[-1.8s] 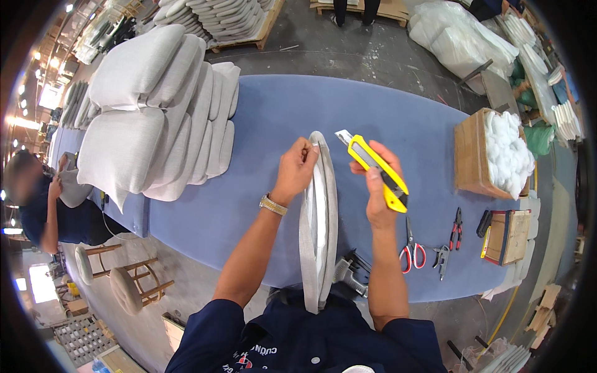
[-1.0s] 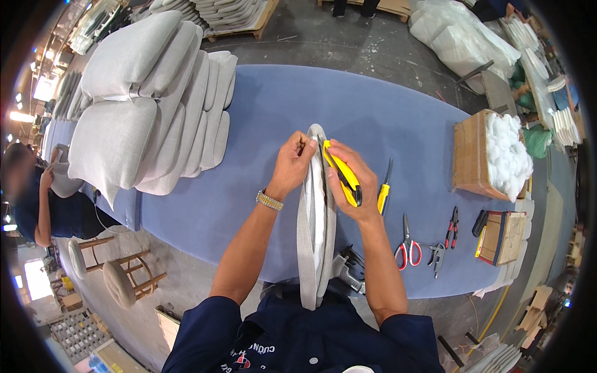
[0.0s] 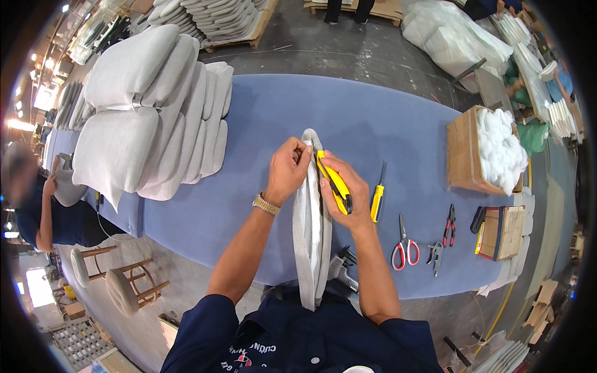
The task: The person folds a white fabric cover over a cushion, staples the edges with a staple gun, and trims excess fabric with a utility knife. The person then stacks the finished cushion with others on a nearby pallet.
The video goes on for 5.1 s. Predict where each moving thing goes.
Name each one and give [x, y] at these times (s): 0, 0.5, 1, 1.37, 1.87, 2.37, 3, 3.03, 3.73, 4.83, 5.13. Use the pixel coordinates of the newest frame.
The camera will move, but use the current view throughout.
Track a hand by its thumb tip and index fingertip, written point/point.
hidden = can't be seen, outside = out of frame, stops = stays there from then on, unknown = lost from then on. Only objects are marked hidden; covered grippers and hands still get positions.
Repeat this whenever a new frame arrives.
light grey upholstered cushion: [312, 219] [310, 217] [311, 219] [313, 220] [317, 232] [314, 227] [311, 227] [311, 226] [316, 220] [322, 225] [324, 225]
yellow and black utility knife: [334, 182] [333, 181] [340, 193] [346, 222] [345, 275] [343, 288] [345, 286] [346, 285] [344, 274] [348, 310] [347, 317]
narrow white fabric strip: hidden hidden [311, 172] [316, 175] [321, 194] [331, 204] [330, 217] [329, 219] [329, 218] [350, 207] [349, 212]
left hand: [311, 148]/[303, 154] [307, 144]/[302, 152] [309, 145]/[301, 150] [315, 144]/[307, 149] [325, 137]/[315, 144] [329, 225]/[312, 221] [319, 230]/[310, 238] [319, 230]/[309, 238] [322, 227]/[315, 233] [343, 228]/[334, 230] [344, 228]/[335, 230]
right hand: [325, 180]/[325, 160] [323, 179]/[327, 160] [329, 190]/[331, 171] [336, 218]/[338, 200] [336, 273]/[339, 257] [334, 285]/[340, 271] [335, 284]/[343, 269] [336, 283]/[344, 268] [335, 271]/[342, 256] [339, 306]/[347, 294] [339, 314]/[345, 302]

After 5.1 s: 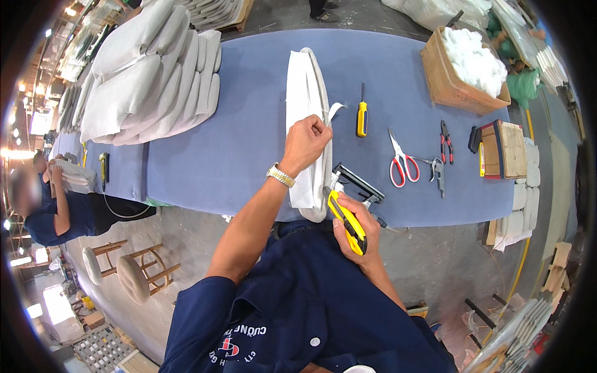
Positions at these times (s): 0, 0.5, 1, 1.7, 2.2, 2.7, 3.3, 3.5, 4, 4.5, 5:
light grey upholstered cushion: [310, 131] [307, 131] [303, 126] [306, 126] [307, 126] [306, 127] [315, 125] [300, 124] [262, 149] stops
yellow and black utility knife: [347, 222] [343, 231] [343, 230] [348, 221] [344, 233] [341, 237] [349, 227] [390, 197] [403, 150] stops
narrow white fabric strip: [331, 115] [331, 123] [331, 133] [332, 158] [334, 158] [339, 156] hidden hidden hidden [249, 221] [290, 219]
left hand: [329, 129]/[322, 136] [324, 127]/[318, 135] [334, 137]/[329, 146] [336, 154]/[329, 157] [337, 150]/[331, 155] [338, 145]/[332, 153] [348, 125]/[345, 124] [324, 112]/[317, 121] [288, 150]/[283, 151] [227, 226]/[232, 229] [275, 295]/[277, 294]
right hand: [337, 219]/[342, 201] [333, 229]/[335, 210] [331, 229]/[334, 210] [335, 218]/[342, 199] [331, 229]/[337, 212] [330, 235]/[335, 217] [346, 223]/[349, 205] [383, 191]/[385, 176] [397, 136]/[404, 109] [260, 221]/[266, 225] [302, 228]/[306, 227]

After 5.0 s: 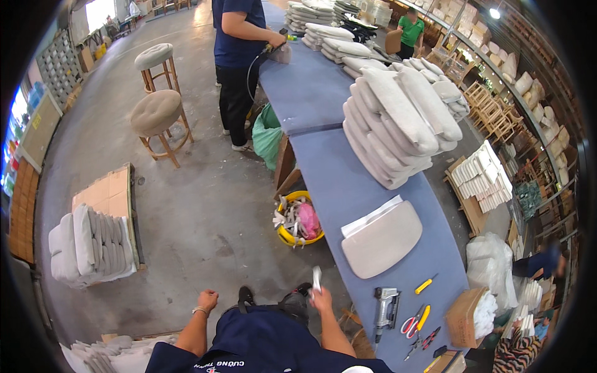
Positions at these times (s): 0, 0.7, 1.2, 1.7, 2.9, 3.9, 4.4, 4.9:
light grey upholstered cushion: [382, 240] [382, 240] [382, 240] [384, 238] [369, 242] [222, 267] [130, 294] [105, 366]
narrow white fabric strip: [317, 279] [305, 253] hidden hidden hidden hidden hidden hidden
left hand: [219, 293]/[219, 294] [196, 302]/[196, 302] [224, 292]/[225, 291] [236, 279]/[237, 280] [327, 222]/[325, 226] unknown
right hand: [316, 291]/[316, 294] [300, 259]/[304, 263] [303, 319]/[302, 320] [349, 278]/[360, 282] [391, 253]/[382, 251] [248, 270]/[249, 251] [159, 285]/[155, 270] [105, 347]/[96, 341]

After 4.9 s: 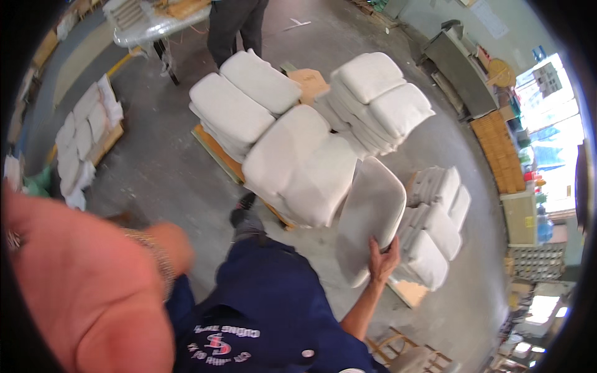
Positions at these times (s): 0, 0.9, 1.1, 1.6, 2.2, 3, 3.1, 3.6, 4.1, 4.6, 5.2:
light grey upholstered cushion: [369, 219] [206, 142] [202, 122] [200, 26] [222, 74] [231, 74] [231, 74] [231, 74] hidden hidden hidden
right hand: [372, 239]/[387, 230] [253, 186]/[242, 165] [255, 178]/[245, 153] [303, 182]/[309, 172] [282, 285]/[285, 287] [264, 316]/[264, 317] [265, 323]/[265, 324] [249, 333]/[247, 331] [261, 335]/[257, 331] [304, 347]/[299, 342] [373, 361]/[371, 359]

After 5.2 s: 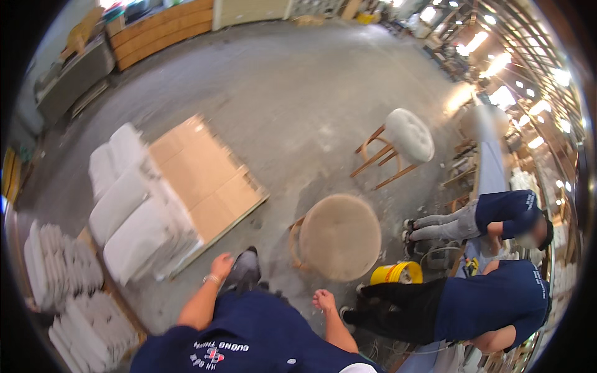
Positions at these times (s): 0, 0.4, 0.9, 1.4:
left hand: [233, 259]/[229, 254] [225, 230]/[224, 231] [255, 127]/[253, 127] [239, 104]/[238, 105]
right hand: [315, 292]/[314, 291] [317, 191]/[315, 193] [309, 200]/[310, 205] [295, 69]/[294, 70]

